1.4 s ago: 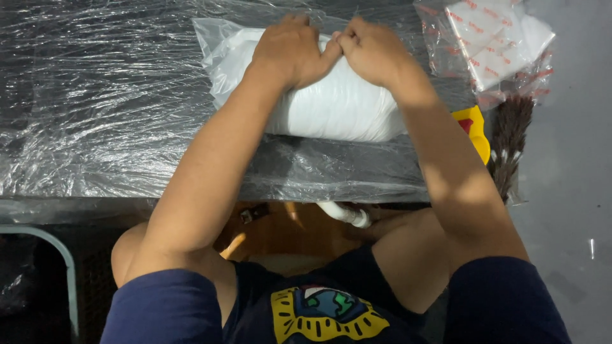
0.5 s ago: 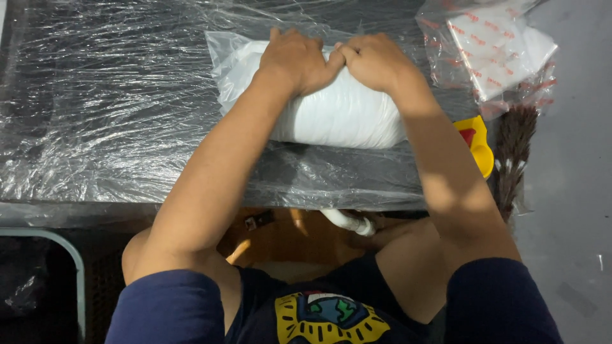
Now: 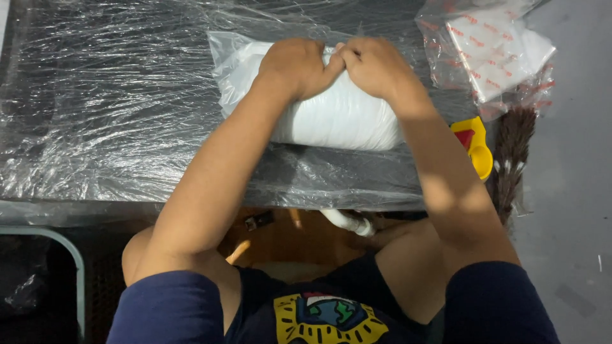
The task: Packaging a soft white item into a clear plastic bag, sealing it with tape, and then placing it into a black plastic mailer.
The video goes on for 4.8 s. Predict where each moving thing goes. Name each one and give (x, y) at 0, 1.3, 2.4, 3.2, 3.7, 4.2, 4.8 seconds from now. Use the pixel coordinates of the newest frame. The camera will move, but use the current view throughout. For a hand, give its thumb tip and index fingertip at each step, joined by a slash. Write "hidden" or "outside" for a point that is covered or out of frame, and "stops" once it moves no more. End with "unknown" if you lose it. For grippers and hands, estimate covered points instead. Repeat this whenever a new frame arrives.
soft white item in clear plastic bag: (323, 96) (323, 99) (322, 105) (319, 105) (319, 108) (321, 116) (324, 120)
left hand: (341, 53)/(312, 59) (337, 56)/(307, 65) (338, 67)/(308, 75) (337, 69)/(308, 68) (335, 73)/(305, 73) (331, 111)/(308, 94) (334, 130)/(312, 112)
right hand: (345, 50)/(342, 58) (347, 59)/(337, 64) (346, 66)/(339, 67) (343, 67)/(336, 72) (339, 66)/(339, 80) (334, 97)/(341, 100) (330, 74)/(337, 45)

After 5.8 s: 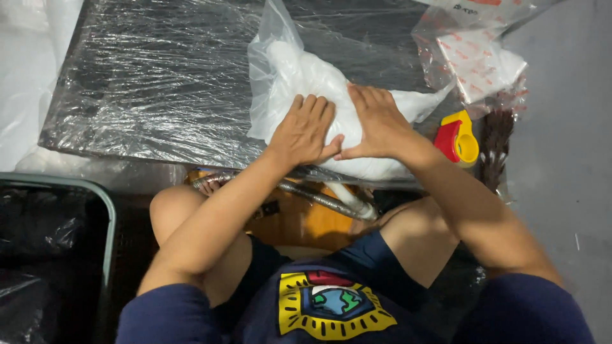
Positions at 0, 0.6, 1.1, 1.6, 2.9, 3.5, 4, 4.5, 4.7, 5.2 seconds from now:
soft white item in clear plastic bag: (337, 119) (351, 90) (347, 91) (351, 98) (350, 104) (349, 104) (335, 106) (333, 106) (335, 106) (339, 107)
red and yellow tape dispenser: (457, 140) (457, 140) (457, 140) (457, 140) (455, 133) (525, 72) (387, 60) (369, 74) stops
left hand: (342, 137)/(329, 107) (344, 129)/(346, 65) (347, 138)/(349, 79) (340, 147)/(367, 87) (338, 123)/(364, 108) (332, 126)/(361, 105) (334, 125)/(361, 105) (338, 124)/(359, 104) (341, 124)/(359, 104) (338, 124)/(353, 98)
right hand: (338, 159)/(349, 88) (352, 138)/(355, 82) (345, 140)/(361, 83) (357, 145)/(362, 94) (436, 145)/(454, 146) (589, 50)/(554, 42) (422, 18)/(402, 24) (397, 40)/(385, 51) (397, 36)/(387, 47) (393, 41)/(382, 59)

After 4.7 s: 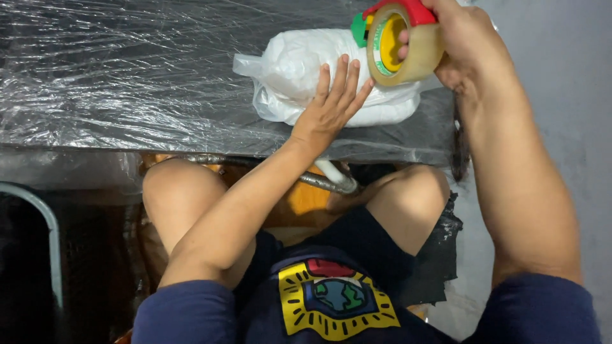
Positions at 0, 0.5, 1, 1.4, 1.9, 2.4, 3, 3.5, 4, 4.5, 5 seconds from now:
soft white item in clear plastic bag: (339, 76) (345, 77) (354, 73) (353, 69) (354, 66) (352, 80) (357, 83) (357, 84) (357, 87) (357, 82) (362, 74)
red and yellow tape dispenser: (400, 42) (396, 45) (397, 54) (402, 93) (382, 159) (368, 182) (368, 169) (369, 167) (369, 167) (468, 150) (453, 111)
left hand: (343, 97)/(368, 76) (341, 97)/(362, 68) (346, 91)/(360, 61) (348, 94)/(358, 50) (343, 111)/(356, 46) (350, 117)/(357, 45) (352, 123)/(360, 47) (364, 127)/(363, 53) (365, 124)/(365, 56) (364, 124)/(364, 50) (365, 126)/(365, 51)
right hand: outside/(412, 11) (422, 4)/(403, 25) (414, 33)/(395, 47) (416, 98)/(398, 98) (386, 185)/(381, 169) (378, 200)/(367, 195) (376, 186)/(368, 179) (373, 180)/(364, 175) (384, 152)/(368, 159) (468, 165)/(467, 167) (433, 131)/(449, 127)

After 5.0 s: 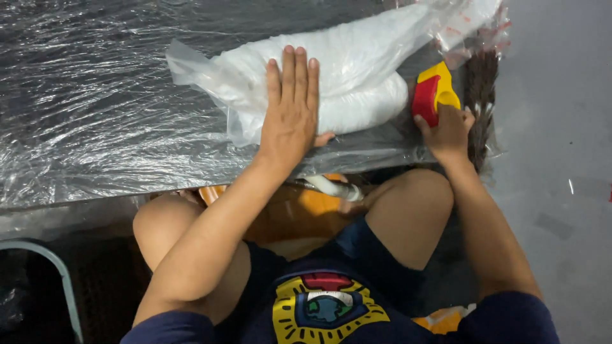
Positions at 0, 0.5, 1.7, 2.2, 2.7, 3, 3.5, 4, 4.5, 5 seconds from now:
soft white item in clear plastic bag: (316, 81) (317, 87) (319, 75) (343, 83) (339, 78) (347, 72) (338, 73) (319, 88) (315, 115) (291, 148)
black plastic mailer: hidden hidden (480, 239) (480, 239) (480, 239) (480, 239) (474, 229) (484, 247) (570, 196) (311, 105)
left hand: (333, 133)/(310, 57) (334, 136)/(313, 60) (330, 131)/(315, 48) (324, 123)/(308, 52) (310, 122)/(302, 57) (324, 121)/(319, 53) (319, 119)/(310, 50) (332, 141)/(299, 56) (335, 131)/(300, 71) (286, 99)/(196, 57)
right hand: (419, 120)/(436, 112) (349, 47)/outside (330, 133)/(340, 70) (483, 179)/(493, 173) (399, 186)/(415, 175) (352, 169)/(367, 157) (403, 186)/(410, 177) (491, 232)/(498, 231) (558, 179)/(583, 115) (431, 41)/(434, 7)

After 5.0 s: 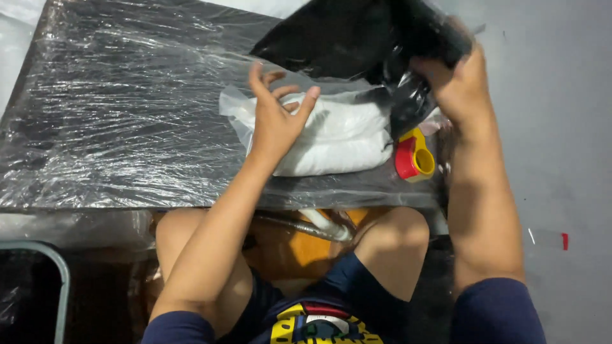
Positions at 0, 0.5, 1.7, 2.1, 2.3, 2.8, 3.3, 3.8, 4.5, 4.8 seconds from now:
soft white item in clear plastic bag: (320, 134) (320, 134) (320, 139) (323, 136) (323, 135) (338, 159) (322, 222) (323, 186) (325, 144) (322, 139)
black plastic mailer: (363, 43) (282, 47) (271, 92) (212, 64) (208, 73) (225, 38) (292, 97) (282, 97) (331, 62) (362, 45)
left hand: (321, 98)/(264, 67) (331, 114)/(323, 106) (263, 65)/(268, 85) (176, 35)/(190, 47) (171, 44)/(180, 48) (218, 70)/(209, 70) (235, 84)/(237, 101) (252, 109)/(250, 121) (286, 112)/(269, 106) (302, 119)/(270, 75)
right hand: (419, 63)/(419, 44) (338, 22)/(332, 11) (344, 121)/(363, 82) (321, 186)/(324, 116) (319, 180)/(325, 111) (386, 227)/(391, 120) (378, 248)/(336, 181) (347, 186)/(348, 147) (317, 147)/(371, 104) (296, 141)/(374, 108)

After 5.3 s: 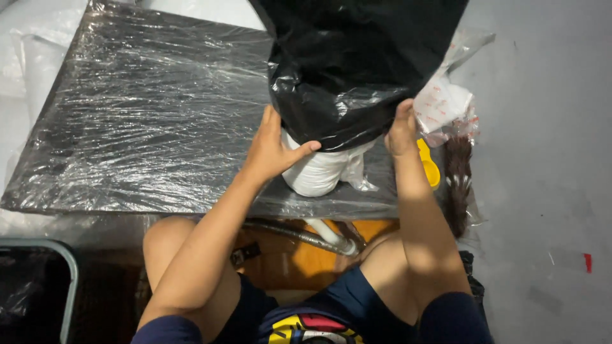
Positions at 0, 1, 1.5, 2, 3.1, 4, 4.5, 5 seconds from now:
soft white item in clear plastic bag: (323, 164) (319, 181) (322, 172) (328, 152) (319, 143) (323, 148) (331, 157) (331, 157)
black plastic mailer: (354, 67) (343, 95) (333, 83) (327, 87) (319, 87) (329, 100) (341, 119) (341, 119)
left hand: (321, 148)/(290, 99) (317, 162)/(285, 105) (308, 136)/(279, 126) (306, 128)/(277, 132) (300, 127)/(266, 126) (314, 144)/(301, 124) (342, 185)/(342, 182) (334, 215)/(341, 207)
right hand: (411, 108)/(401, 90) (344, 155)/(350, 139) (348, 128)/(353, 134) (357, 122)/(366, 138) (347, 134)/(361, 124) (319, 179)/(354, 150) (302, 255)/(301, 222) (455, 262)/(458, 263)

